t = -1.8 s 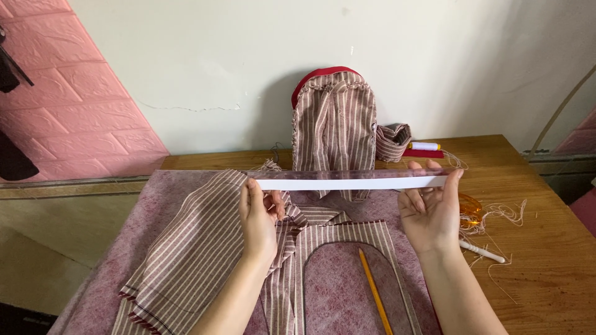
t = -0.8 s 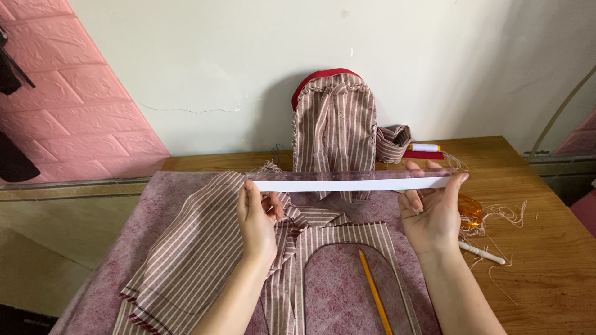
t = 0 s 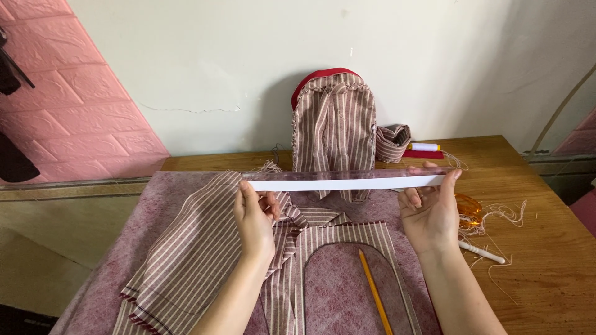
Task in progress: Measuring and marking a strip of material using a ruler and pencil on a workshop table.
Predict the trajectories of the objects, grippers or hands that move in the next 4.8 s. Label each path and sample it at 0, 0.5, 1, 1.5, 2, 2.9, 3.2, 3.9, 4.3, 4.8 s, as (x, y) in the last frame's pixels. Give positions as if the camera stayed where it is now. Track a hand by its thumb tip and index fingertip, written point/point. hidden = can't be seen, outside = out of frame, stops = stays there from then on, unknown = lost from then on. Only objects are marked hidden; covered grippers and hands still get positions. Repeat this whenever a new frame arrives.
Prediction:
right hand: (464, 173)/(428, 163) (456, 168)/(438, 172) (453, 171)/(432, 173) (438, 169)/(422, 167) (440, 170)/(423, 171) (440, 169)/(422, 169) (438, 169)/(421, 167) (440, 170)/(424, 170) stops

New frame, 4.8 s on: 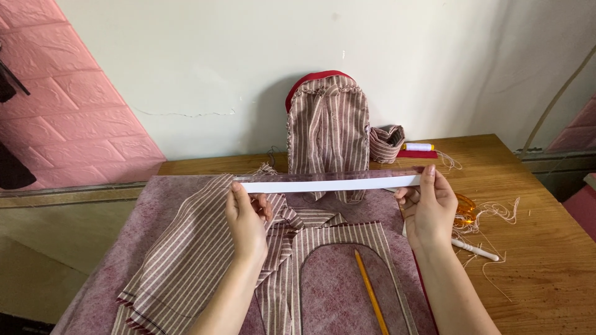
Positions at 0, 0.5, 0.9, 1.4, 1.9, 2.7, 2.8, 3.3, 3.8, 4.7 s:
white paper strip: (332, 185) (332, 186) (332, 186) (330, 186) (333, 185) (333, 185) (333, 185) (333, 189) (333, 192) (333, 197)

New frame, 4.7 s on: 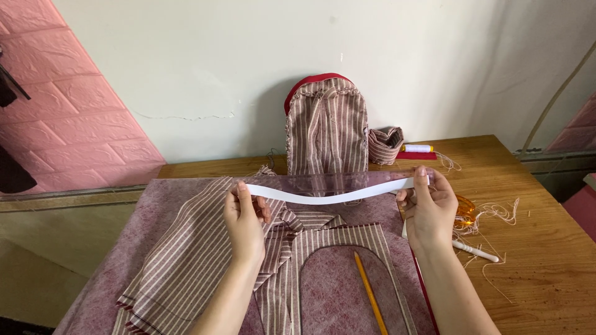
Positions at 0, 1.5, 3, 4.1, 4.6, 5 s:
white paper strip: (332, 199) (333, 187) (333, 195) (333, 198) (333, 187) (334, 186)
right hand: (422, 169)/(419, 170) (435, 171)/(420, 173) (424, 168)/(418, 171) (429, 171)/(419, 171) stops

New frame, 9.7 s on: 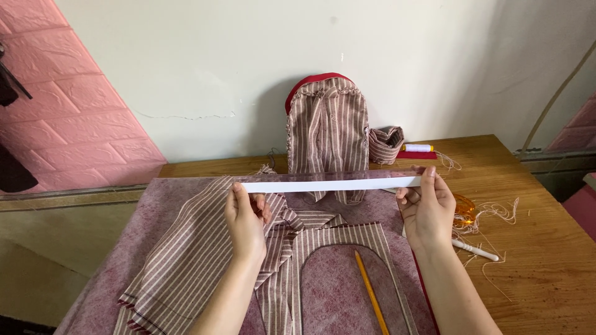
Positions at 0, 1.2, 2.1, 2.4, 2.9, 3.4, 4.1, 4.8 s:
left hand: (232, 185)/(251, 196) (287, 190)/(305, 201) (287, 189)/(306, 200) (283, 187)/(303, 195) (285, 189)/(305, 197) (288, 190)/(309, 199) (288, 188)/(309, 205) (289, 192)/(311, 210)
right hand: (433, 170)/(417, 169) (432, 171)/(419, 172) (429, 169)/(415, 171) (436, 166)/(410, 169) (372, 184)/(364, 189) stops

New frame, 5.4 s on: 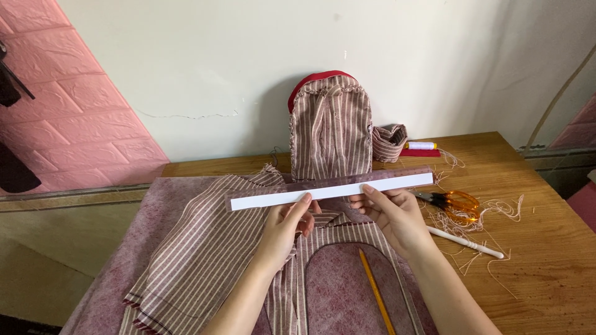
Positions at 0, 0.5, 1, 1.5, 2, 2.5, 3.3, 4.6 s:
white paper strip: (332, 192) (312, 183) (312, 184) (313, 185) (310, 185) (311, 187) (311, 184) (319, 187)
clear plastic ruler: (332, 185) (310, 176) (310, 178) (311, 178) (308, 179) (309, 181) (309, 177) (316, 180)
yellow pencil: (376, 292) (376, 292) (376, 292) (373, 297) (342, 225) (368, 205) (447, 181) (439, 188)
left hand: (308, 195)/(321, 213) (290, 188)/(303, 203) (290, 186)/(303, 203) (292, 189)/(304, 205) (291, 189)/(303, 204) (294, 193)/(306, 210) (290, 191)/(300, 203) (294, 192)/(306, 201)
right hand: (364, 187)/(359, 188) (357, 240)/(361, 238) (361, 264)/(368, 250) (356, 263)/(359, 253) (379, 196)/(386, 161) (383, 189)/(397, 150) (427, 166)/(438, 175) (413, 174)/(437, 185)

